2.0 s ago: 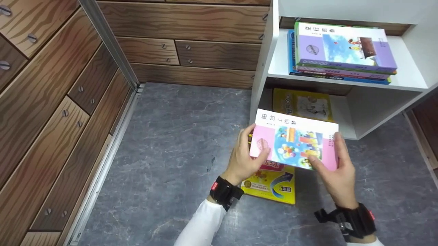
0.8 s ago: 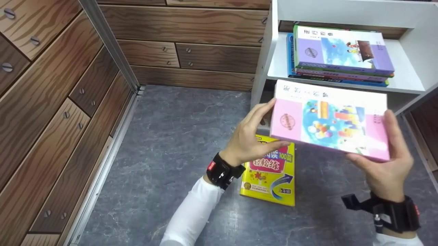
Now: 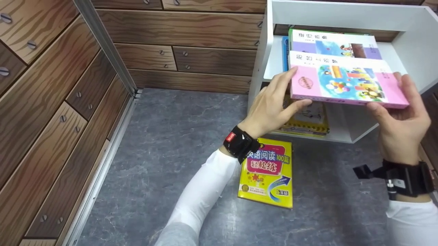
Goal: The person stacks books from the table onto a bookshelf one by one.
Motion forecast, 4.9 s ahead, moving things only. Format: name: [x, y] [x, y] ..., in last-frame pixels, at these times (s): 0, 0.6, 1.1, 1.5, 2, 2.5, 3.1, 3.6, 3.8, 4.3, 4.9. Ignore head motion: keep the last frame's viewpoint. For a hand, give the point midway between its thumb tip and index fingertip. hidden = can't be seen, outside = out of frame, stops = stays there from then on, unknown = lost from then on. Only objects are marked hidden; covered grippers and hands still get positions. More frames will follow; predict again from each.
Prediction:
pink and white illustrated book: [346, 79] [338, 62] [337, 53] [336, 48] stops
left hand: [306, 89] [302, 76] [306, 83] [303, 84] [302, 82] [300, 84] [301, 86] [294, 95] [285, 105] [257, 131] [249, 165]
right hand: [386, 94] [369, 84] [368, 75] [367, 71] [369, 71] [370, 70] [370, 70] [379, 74] [380, 85] [365, 127] [325, 167]

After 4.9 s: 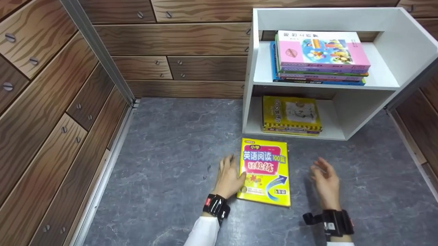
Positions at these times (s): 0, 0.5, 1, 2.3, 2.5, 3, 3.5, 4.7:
yellow English reading workbook: [264, 172] [265, 171] [265, 172] [266, 164] [269, 162] [266, 158] [272, 157] [282, 156]
left hand: [246, 166] [252, 170] [252, 168] [255, 164] [257, 164] [262, 165] [263, 165] [259, 157]
right hand: [320, 165] [301, 175] [294, 176] [306, 175] [310, 175] [303, 175] [311, 170] [322, 162]

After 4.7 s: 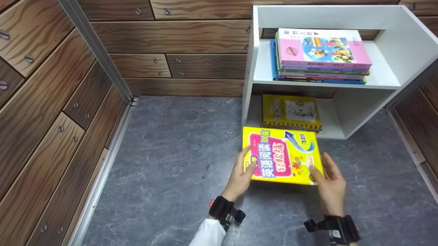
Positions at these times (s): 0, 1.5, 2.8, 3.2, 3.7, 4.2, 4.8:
yellow English reading workbook: [282, 155] [293, 128] [292, 113] [291, 111] [291, 109] stops
left hand: [258, 156] [277, 138] [269, 137] [273, 138] stops
right hand: [322, 161] [315, 145] [316, 132] [315, 130] [316, 128] stops

